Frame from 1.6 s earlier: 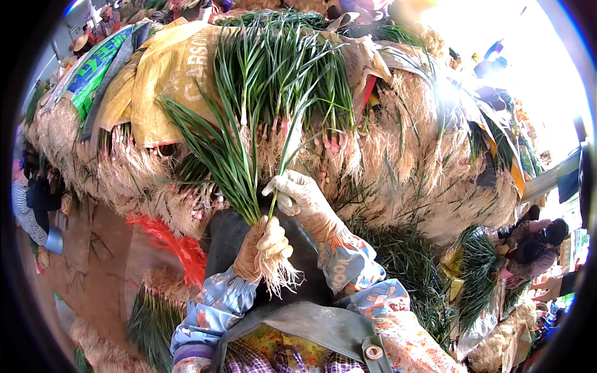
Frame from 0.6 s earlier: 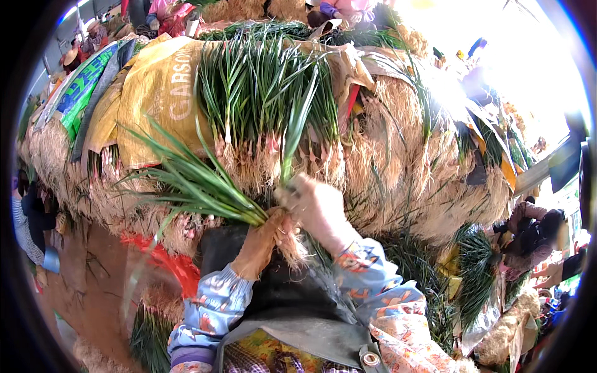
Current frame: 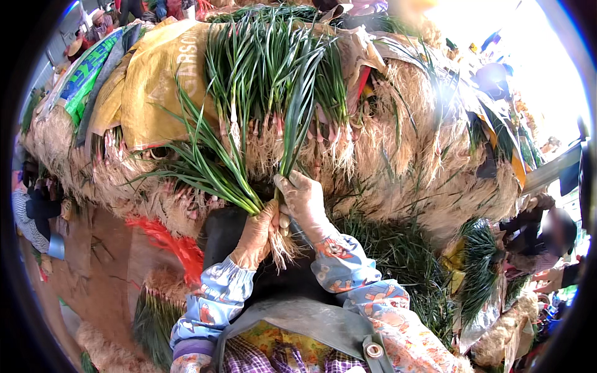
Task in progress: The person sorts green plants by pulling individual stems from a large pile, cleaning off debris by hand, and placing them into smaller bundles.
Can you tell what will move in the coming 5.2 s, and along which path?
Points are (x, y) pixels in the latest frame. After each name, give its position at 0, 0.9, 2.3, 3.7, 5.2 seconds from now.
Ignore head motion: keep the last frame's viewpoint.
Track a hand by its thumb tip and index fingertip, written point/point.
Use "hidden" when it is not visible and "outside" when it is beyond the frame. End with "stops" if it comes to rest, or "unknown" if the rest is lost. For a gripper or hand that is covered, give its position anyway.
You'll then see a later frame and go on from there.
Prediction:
bunch of green garlic stalks: (240, 193) (244, 189) (219, 190) (255, 201) (279, 240)
broad-leaved green garlic stalk: (288, 157) (251, 143) hidden hidden hidden
short green garlic stalk: hidden hidden hidden (387, 258) (328, 228)
left hand: (272, 199)/(282, 211) (276, 202)/(293, 201) (243, 215)/(255, 217) (270, 215)/(279, 214) (305, 259)/(313, 263)
right hand: (279, 177)/(279, 186) (315, 115)/(326, 114) (316, 146)/(320, 146) (382, 278)/(377, 280) (348, 247)/(352, 242)

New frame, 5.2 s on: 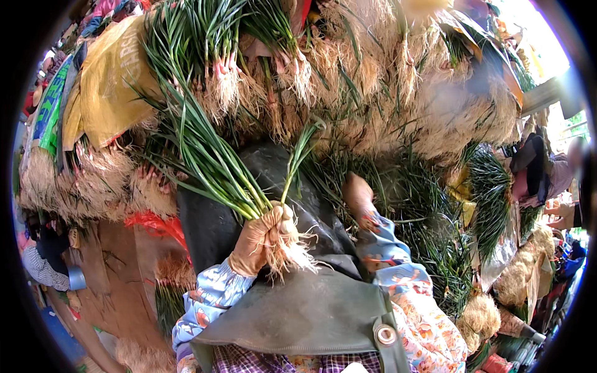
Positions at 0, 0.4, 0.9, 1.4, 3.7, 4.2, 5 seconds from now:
bunch of green garlic stalks: (243, 193) (242, 192) (241, 199) (240, 198) (173, 150) (171, 163) (204, 150)
single green garlic stalk: hidden hidden hidden hidden (212, 90) (190, 110) hidden
thin green garlic stalk: hidden hidden hidden hidden hidden (297, 93) (242, 90)
left hand: (275, 208)/(286, 212) (276, 208)/(289, 213) (274, 220)/(287, 224) (268, 216)/(283, 219) (208, 151)/(221, 140) (215, 162)/(228, 156) (245, 152)/(255, 155)
right hand: (338, 189)/(342, 184) (285, 175)/(274, 189) (343, 175)/(338, 180) (286, 182)/(270, 194) (318, 187)/(319, 180) (301, 131)/(294, 132) (251, 122)/(260, 124)

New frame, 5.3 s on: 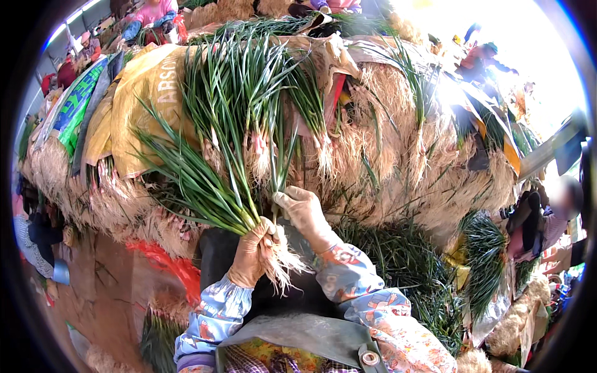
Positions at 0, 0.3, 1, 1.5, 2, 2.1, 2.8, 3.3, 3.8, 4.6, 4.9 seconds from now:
bunch of green garlic stalks: (233, 210) (211, 208) (236, 209) (239, 215) (232, 204) (246, 204) (237, 209) (181, 199) (223, 202) (203, 199) (223, 200)
thin green garlic stalk: (279, 173) (252, 174) hidden hidden hidden hidden hidden hidden hidden hidden hidden
single green garlic stalk: hidden hidden (284, 171) (273, 178) hidden hidden hidden hidden hidden hidden hidden
single green garlic stalk: hidden hidden hidden hidden hidden (321, 111) (290, 161) (233, 146) hidden hidden hidden
single green garlic stalk: hidden hidden hidden hidden hidden hidden hidden hidden (297, 138) (230, 154) hidden
left hand: (262, 223)/(267, 237) (239, 218)/(254, 199) (268, 214)/(275, 229) (263, 224)/(268, 232) (256, 215)/(276, 209) (271, 221)/(288, 216) (264, 218)/(274, 228) (217, 207)/(218, 199) (262, 215)/(270, 216) (234, 212)/(246, 193) (251, 219)/(265, 213)
right hand: (278, 196)/(277, 203) (309, 206)/(314, 199) (310, 197)/(310, 199) (272, 197)/(270, 205) (323, 126)/(330, 128) (327, 114)/(335, 118) (274, 189)/(282, 195) (313, 232)/(307, 221) (287, 180)/(282, 182) (305, 207)/(298, 197) (311, 111)/(318, 113)

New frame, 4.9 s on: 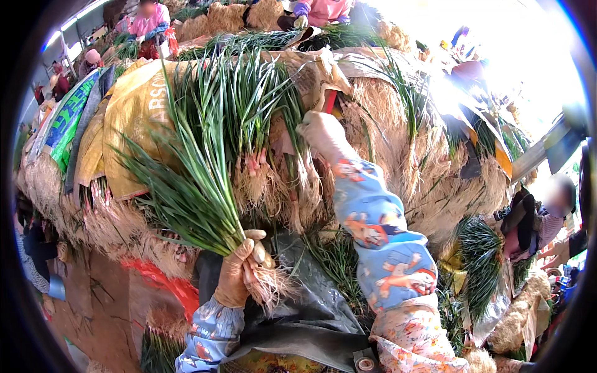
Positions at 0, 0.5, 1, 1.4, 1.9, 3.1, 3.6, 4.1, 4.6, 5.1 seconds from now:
bunch of green garlic stalks: (216, 224) (239, 230) (210, 227) (214, 233) (235, 227) (237, 220) (235, 222) (225, 224) (243, 226) (233, 232)
single green garlic stalk: (294, 126) (263, 190) hidden hidden hidden hidden hidden hidden hidden hidden
single green garlic stalk: hidden hidden hidden hidden hidden (314, 119) (265, 197) (262, 195) hidden hidden
single green garlic stalk: hidden hidden hidden hidden hidden hidden hidden (298, 158) (300, 154) (271, 207)
left hand: (245, 242)/(259, 235) (271, 242)/(278, 250) (245, 241)/(252, 248) (244, 252)/(250, 262) (269, 239)/(274, 246) (264, 239)/(275, 233) (265, 237)/(270, 243) (249, 242)/(254, 250) (267, 247)/(277, 240) (256, 251)/(262, 257)
right hand: (299, 129)/(306, 130) (278, 216)/(286, 217) (303, 169)/(313, 164) (350, 214)/(346, 213) (289, 152)/(295, 148) (300, 154)/(308, 153) (298, 200)/(302, 207) (269, 217)/(269, 217) (299, 185)/(309, 188) (315, 213)/(308, 223)

